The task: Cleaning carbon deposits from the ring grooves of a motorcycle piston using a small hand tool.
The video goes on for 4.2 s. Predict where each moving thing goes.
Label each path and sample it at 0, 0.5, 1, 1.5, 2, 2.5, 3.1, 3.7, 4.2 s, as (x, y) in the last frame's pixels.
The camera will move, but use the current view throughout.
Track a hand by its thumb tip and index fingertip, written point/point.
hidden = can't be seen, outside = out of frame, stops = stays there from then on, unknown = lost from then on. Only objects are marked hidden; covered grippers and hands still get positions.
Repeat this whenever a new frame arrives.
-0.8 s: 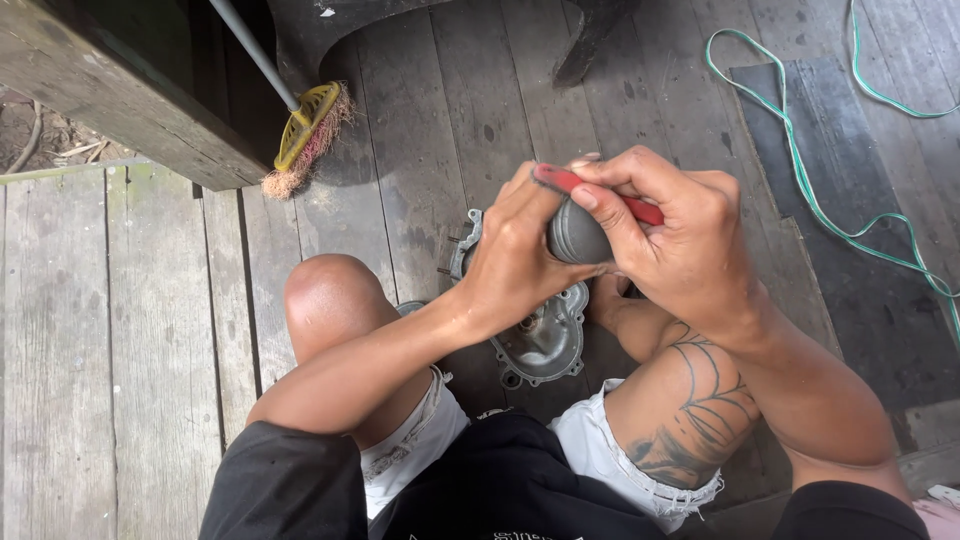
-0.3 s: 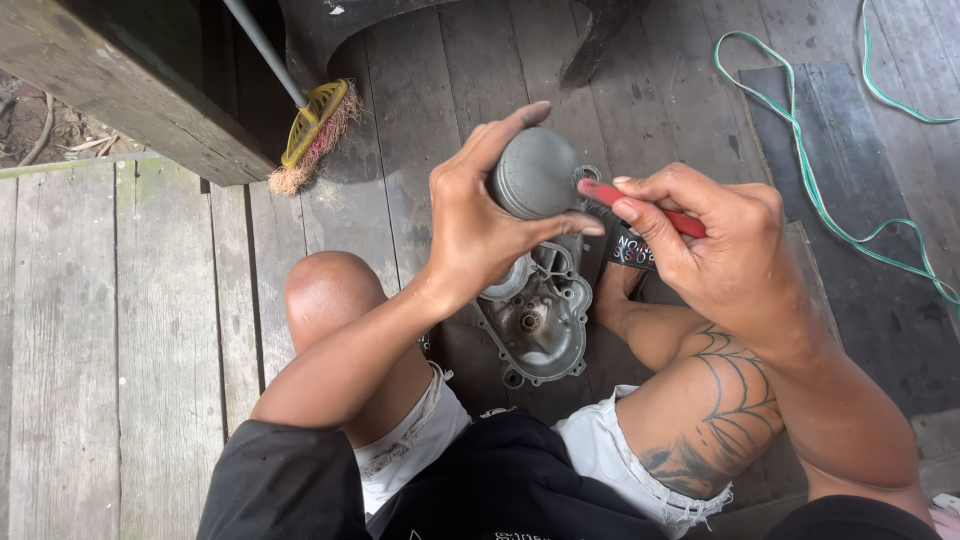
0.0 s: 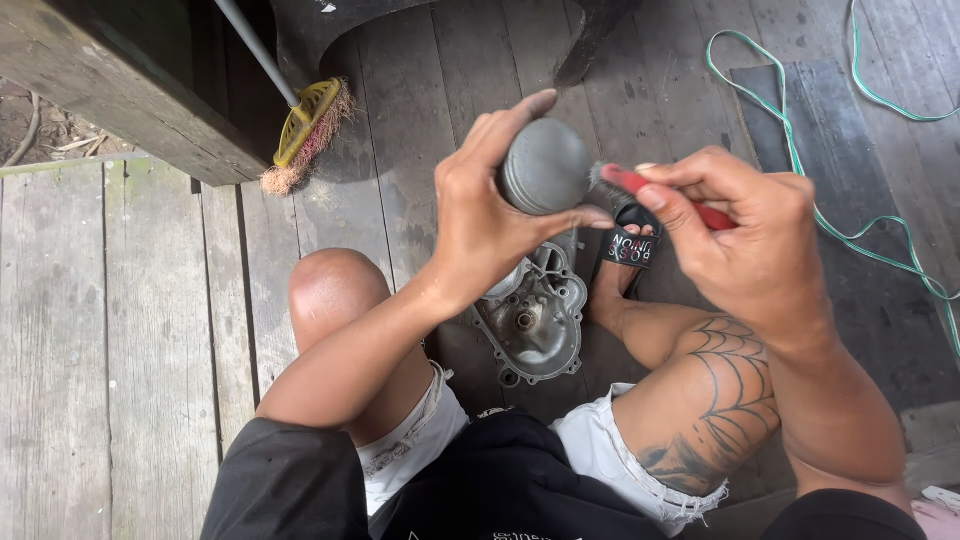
gray metal piston: (546, 166) (575, 188) (555, 182) (537, 169) (597, 227) (540, 178) (561, 194) (592, 223) (580, 205)
small red-handled wire brush: (667, 197) (620, 194) (641, 193) (632, 200) (619, 189) (671, 191) (655, 191) (653, 184) (662, 183)
left hand: (609, 221)/(549, 94) (621, 233)/(582, 116) (615, 231)/(559, 113) (597, 219)/(542, 105) (636, 281)/(613, 188) (607, 226)/(546, 107) (620, 244)/(572, 122) (640, 277)/(613, 178) (628, 254)/(590, 133)
right hand: (644, 191)/(648, 182) (600, 196)/(610, 184) (620, 192)/(622, 181) (613, 203)/(625, 193) (602, 190)/(609, 181) (646, 199)/(652, 179) (634, 189)/(641, 180) (630, 184)/(635, 173) (638, 185)/(641, 171)

